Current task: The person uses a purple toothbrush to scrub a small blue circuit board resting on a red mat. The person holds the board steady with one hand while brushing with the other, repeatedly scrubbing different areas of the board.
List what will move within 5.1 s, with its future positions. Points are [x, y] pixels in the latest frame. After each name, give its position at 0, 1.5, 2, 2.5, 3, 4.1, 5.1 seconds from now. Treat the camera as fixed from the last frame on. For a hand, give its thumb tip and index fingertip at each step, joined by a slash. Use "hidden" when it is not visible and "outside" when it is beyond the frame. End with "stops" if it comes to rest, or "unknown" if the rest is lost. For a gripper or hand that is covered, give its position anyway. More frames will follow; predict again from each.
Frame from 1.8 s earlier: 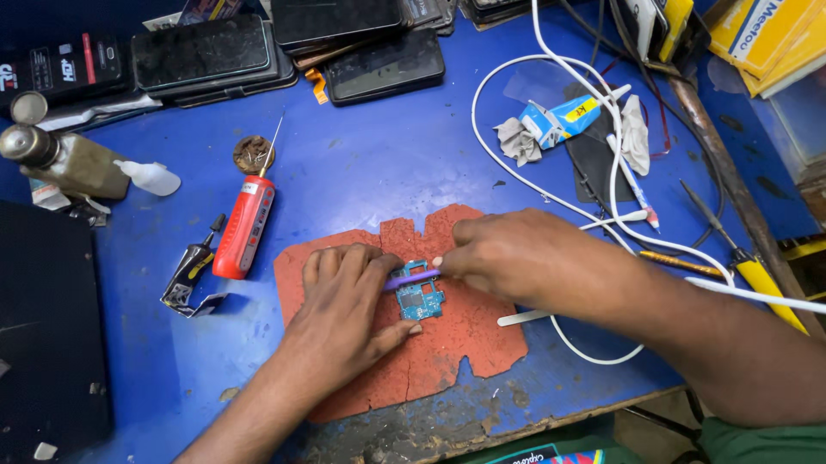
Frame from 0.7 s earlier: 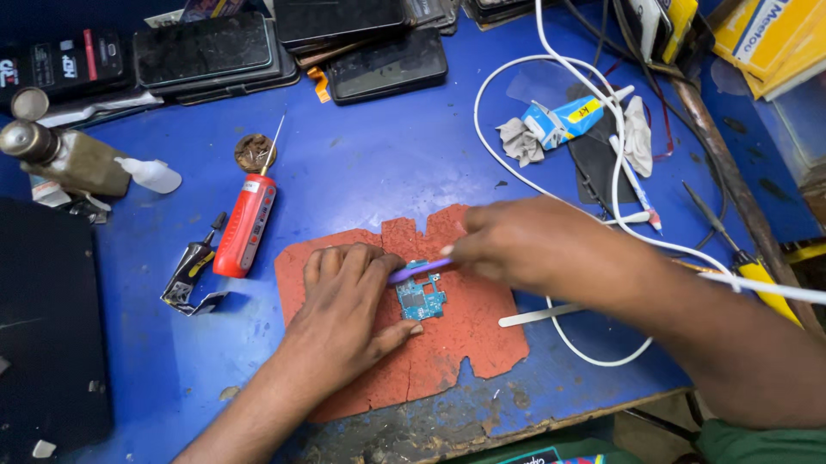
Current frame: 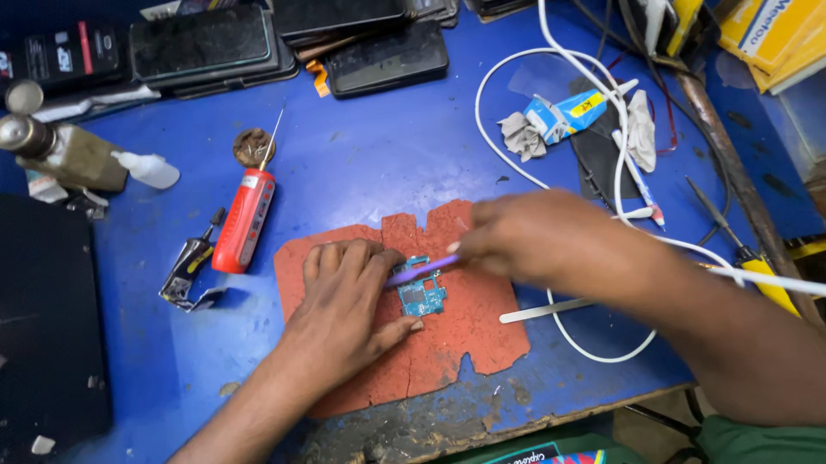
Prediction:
purple toothbrush: [434, 266] [443, 278] [440, 283] [443, 276] [434, 284] [442, 259] [424, 272]
small blue circuit board: [419, 287] [408, 269] [409, 270] [409, 271] [409, 271] [409, 273] [413, 279]
left hand: [414, 329]/[398, 257] [410, 313]/[387, 243] [411, 317]/[387, 244] [409, 312]/[390, 244] [408, 313]/[389, 244] [408, 312]/[389, 243] [410, 321]/[393, 250]
right hand: [477, 275]/[453, 264] [498, 276]/[468, 270] [488, 284]/[461, 275] [504, 273]/[475, 264] [494, 279]/[473, 270] [486, 266]/[461, 255] [480, 275]/[457, 266]

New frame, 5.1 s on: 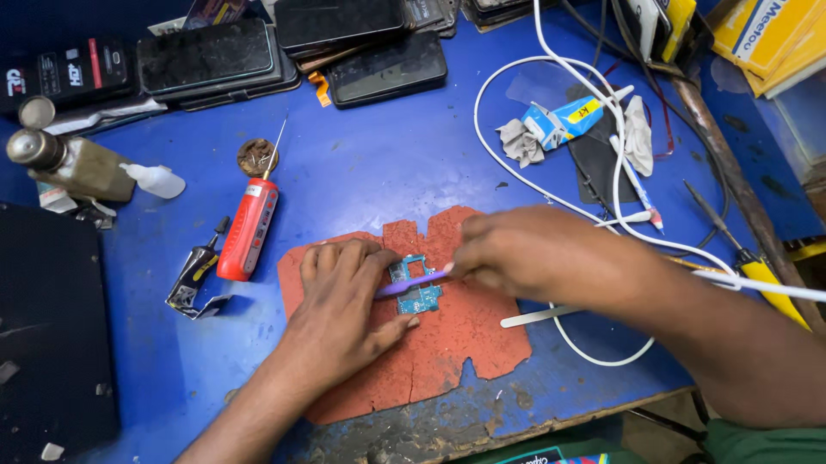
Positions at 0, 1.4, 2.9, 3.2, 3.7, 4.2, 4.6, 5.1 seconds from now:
purple toothbrush: [426, 278] [438, 270] [448, 260] [445, 265] [436, 266] [434, 267] [448, 264] [438, 274]
right hand: [481, 281]/[458, 272] [482, 278]/[459, 267] [486, 270]/[465, 257] [484, 274]/[461, 264] [482, 273]/[462, 263] [480, 275]/[459, 264] [486, 270]/[463, 262] [492, 276]/[475, 265]

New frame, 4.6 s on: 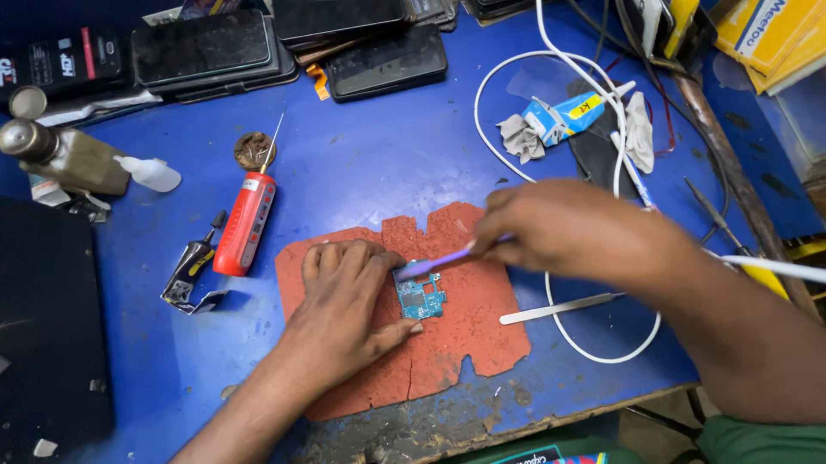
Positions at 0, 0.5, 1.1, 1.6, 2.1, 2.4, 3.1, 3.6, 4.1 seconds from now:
purple toothbrush: [447, 260] [436, 270] [450, 277] [438, 298] [446, 287] [451, 285] [423, 290] [436, 266] [422, 265]
right hand: [485, 267]/[462, 259] [491, 273]/[474, 262] [493, 284]/[474, 274] [504, 294]/[481, 286] [499, 288]/[477, 278] [497, 287]/[479, 276] [478, 289]/[454, 277] [481, 275]/[459, 264] [471, 272]/[450, 260]

